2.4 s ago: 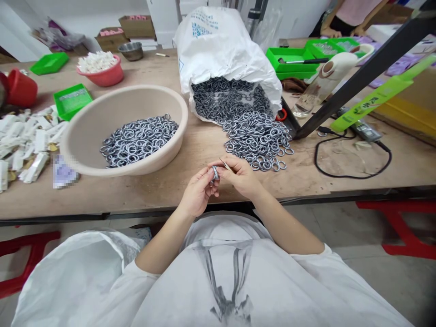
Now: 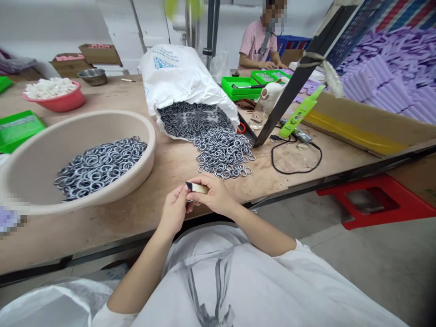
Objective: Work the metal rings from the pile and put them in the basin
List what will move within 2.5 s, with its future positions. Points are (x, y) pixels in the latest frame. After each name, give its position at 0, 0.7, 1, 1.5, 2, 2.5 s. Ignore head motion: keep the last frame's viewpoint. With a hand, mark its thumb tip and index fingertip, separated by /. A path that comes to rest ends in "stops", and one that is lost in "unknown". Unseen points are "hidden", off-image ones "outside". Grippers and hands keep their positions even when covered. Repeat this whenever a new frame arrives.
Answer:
small knife with cream handle: (197, 188) (194, 193) (195, 194) (210, 157) (201, 156) (194, 183)
small bunch of metal rings: (188, 193) (188, 190) (190, 190) (188, 196) (175, 194) (185, 201)
left hand: (192, 184)/(196, 197) (188, 180)/(192, 194) (189, 182)/(193, 195) (190, 186)/(195, 197) (179, 183)/(182, 184) (185, 180)/(188, 195)
right hand: (185, 196)/(189, 187) (190, 196)/(203, 199) (190, 198)/(204, 198) (206, 158)/(212, 166) (194, 160)/(199, 166) (182, 186)/(189, 187)

